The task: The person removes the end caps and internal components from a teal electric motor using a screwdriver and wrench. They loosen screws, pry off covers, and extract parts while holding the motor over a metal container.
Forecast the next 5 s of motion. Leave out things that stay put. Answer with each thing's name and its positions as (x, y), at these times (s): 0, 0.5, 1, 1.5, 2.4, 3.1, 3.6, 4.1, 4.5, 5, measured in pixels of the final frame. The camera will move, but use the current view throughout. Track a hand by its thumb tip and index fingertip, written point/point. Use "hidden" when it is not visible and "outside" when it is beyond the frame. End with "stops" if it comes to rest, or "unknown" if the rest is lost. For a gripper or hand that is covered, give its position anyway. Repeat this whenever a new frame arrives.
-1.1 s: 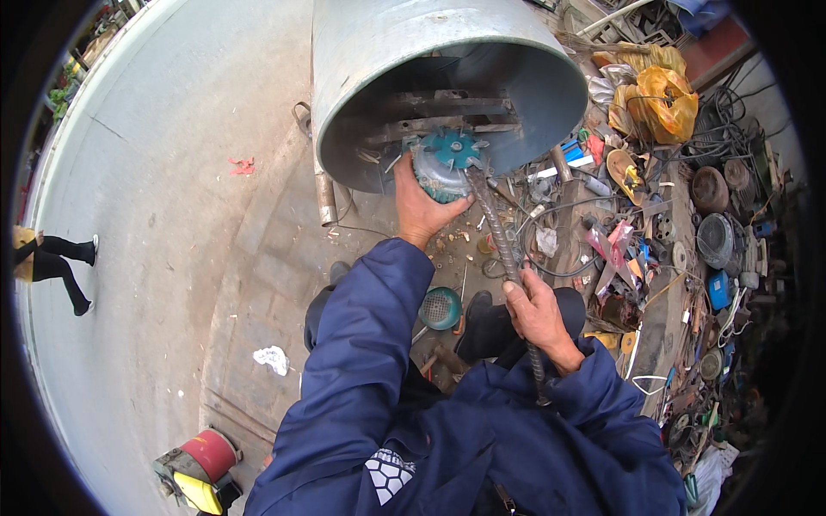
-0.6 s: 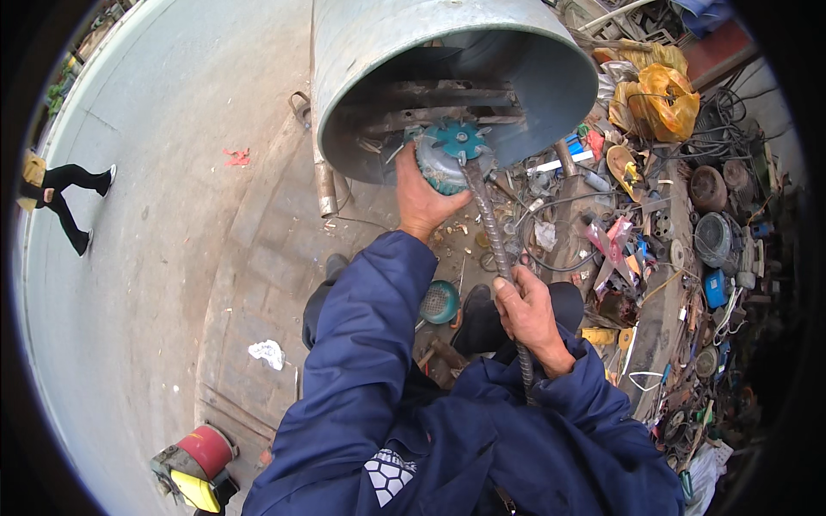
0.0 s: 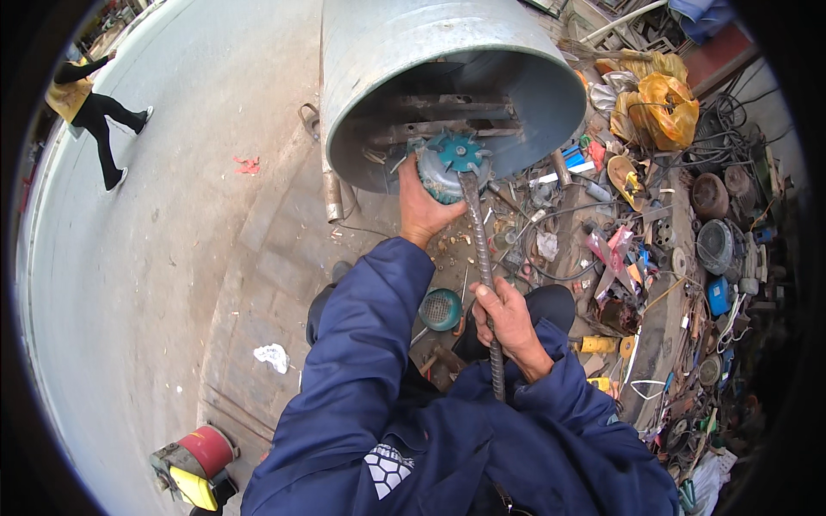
ribbed steel pry bar: (487, 273) (475, 275) (471, 276) (460, 267) (501, 278) (487, 275) (518, 270) (498, 263) (511, 223) (537, 284)
right hand: (481, 285)/(475, 297) (468, 281)/(465, 297) (465, 287)/(461, 303) (450, 290)/(449, 304) (493, 281)/(496, 298) (477, 282)/(480, 298) (507, 259)/(508, 281) (483, 260)/(487, 281) (499, 250)/(488, 247) (539, 287)/(533, 312)

